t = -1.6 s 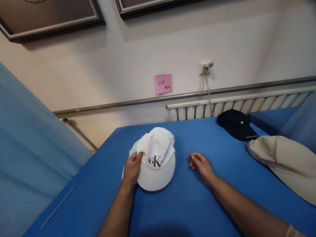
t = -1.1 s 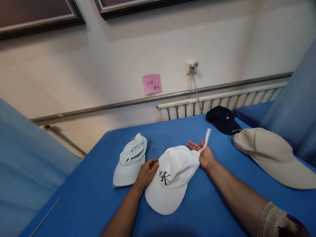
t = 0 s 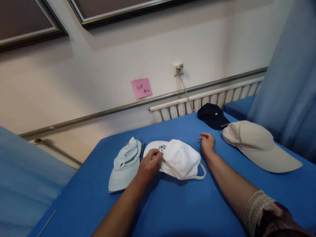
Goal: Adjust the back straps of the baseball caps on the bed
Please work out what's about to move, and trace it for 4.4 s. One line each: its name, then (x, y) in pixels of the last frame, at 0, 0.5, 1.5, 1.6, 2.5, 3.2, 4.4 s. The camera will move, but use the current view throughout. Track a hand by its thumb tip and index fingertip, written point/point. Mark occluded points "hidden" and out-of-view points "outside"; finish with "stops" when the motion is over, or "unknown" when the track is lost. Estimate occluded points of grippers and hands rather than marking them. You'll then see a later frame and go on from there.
white CK baseball cap: (176, 158) (169, 152) (165, 142) (165, 142) (166, 142) (163, 143) (163, 144)
left hand: (159, 158)/(164, 155) (157, 156)/(153, 150) (171, 165)/(175, 159) (172, 164)/(174, 159) (180, 171)/(181, 163) (171, 159)/(173, 159) (173, 162)/(173, 161)
right hand: (201, 138)/(200, 134) (190, 143)/(188, 143) (175, 158)/(178, 156) (175, 159)/(178, 156) (180, 155)/(180, 156) (178, 154)/(179, 155) (178, 158)/(177, 157)

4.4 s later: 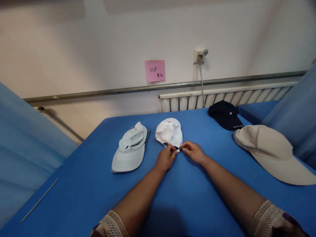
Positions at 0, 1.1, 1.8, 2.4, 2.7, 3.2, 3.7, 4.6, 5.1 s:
left hand: (176, 152)/(176, 152) (178, 153)/(180, 151) (176, 150)/(176, 149) (174, 148)/(168, 146) (176, 148)/(169, 146) (178, 148)/(170, 145) (177, 148)/(171, 145) (177, 148)/(173, 147) (167, 142)/(163, 139)
right hand: (182, 149)/(181, 148) (183, 150)/(182, 151) (183, 145)/(184, 145) (176, 149)/(178, 148) (178, 146)/(178, 147) (178, 144)/(180, 146) (178, 145)/(180, 146) (181, 145)/(183, 144) unknown

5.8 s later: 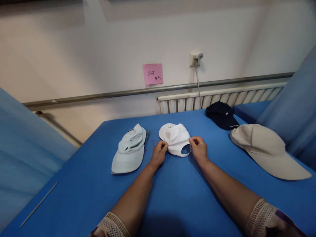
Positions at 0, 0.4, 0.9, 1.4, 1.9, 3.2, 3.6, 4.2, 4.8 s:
white CK baseball cap: (175, 138) (174, 139) (175, 140) (175, 141) (174, 144) (177, 147) (177, 148) (176, 147) (179, 150)
left hand: (167, 145)/(167, 147) (165, 144)/(164, 146) (167, 146)/(166, 148) (167, 144)/(166, 144) (163, 143)/(162, 144) (164, 144)/(164, 141) (167, 147)/(162, 141) (163, 145)/(161, 141) (160, 144)/(160, 141)
right hand: (190, 138)/(190, 142) (189, 140)/(189, 144) (188, 139)/(189, 142) (187, 144)/(188, 147) (188, 144)/(188, 143) unknown

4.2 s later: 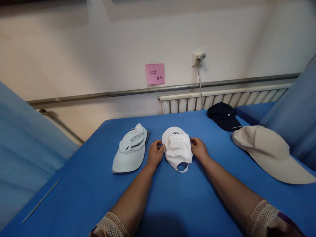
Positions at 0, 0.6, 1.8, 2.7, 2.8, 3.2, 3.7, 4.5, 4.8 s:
white CK baseball cap: (177, 147) (180, 150) (165, 159) (168, 158) (168, 158) (165, 157) (168, 150) (191, 125) (198, 118)
left hand: (163, 145)/(162, 141) (161, 144)/(160, 141) (148, 138)/(149, 138) (158, 152)/(159, 144) (158, 153)/(160, 144) (152, 143)/(156, 134) (184, 166)/(190, 162) stops

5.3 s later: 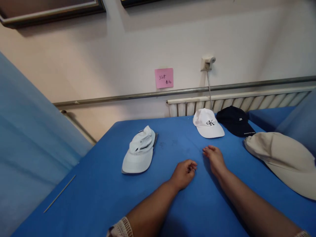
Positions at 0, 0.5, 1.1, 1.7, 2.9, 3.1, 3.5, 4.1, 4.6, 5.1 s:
pale blue baseball cap: (139, 150) (140, 149) (193, 141) (201, 155) (183, 148) (181, 147) (180, 147) stops
left hand: (192, 170)/(197, 165) (147, 142)/(140, 133) (168, 137)/(171, 135) (183, 149)/(184, 140) (186, 165)/(188, 158) (181, 161)/(183, 155) (188, 169)/(190, 164) (189, 167)/(190, 167) (187, 162)/(189, 163) (188, 163)/(190, 164)
right hand: (204, 148)/(207, 146) (194, 155)/(194, 153) (207, 144)/(209, 141) (204, 148)/(203, 144) (195, 159)/(196, 155) (193, 167)/(193, 158) (194, 164)/(193, 161) (196, 155)/(198, 156) (194, 158)/(196, 159) (193, 160)/(195, 160)

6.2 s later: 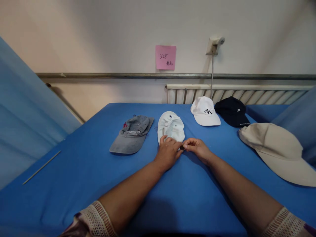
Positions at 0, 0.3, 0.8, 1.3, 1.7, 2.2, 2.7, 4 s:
left hand: (183, 151)/(182, 147) (181, 148)/(181, 147) (178, 145)/(178, 142) (178, 145)/(177, 141) (178, 146)/(173, 138) (177, 144)/(175, 140) (179, 144)/(177, 138) (181, 145)/(177, 141)
right hand: (183, 146)/(185, 148) (185, 144)/(186, 146) (187, 139)/(185, 142) (185, 143)/(183, 137) (183, 143)/(182, 139) (181, 142)/(180, 139) (183, 139)/(184, 142) (182, 139)/(186, 144)

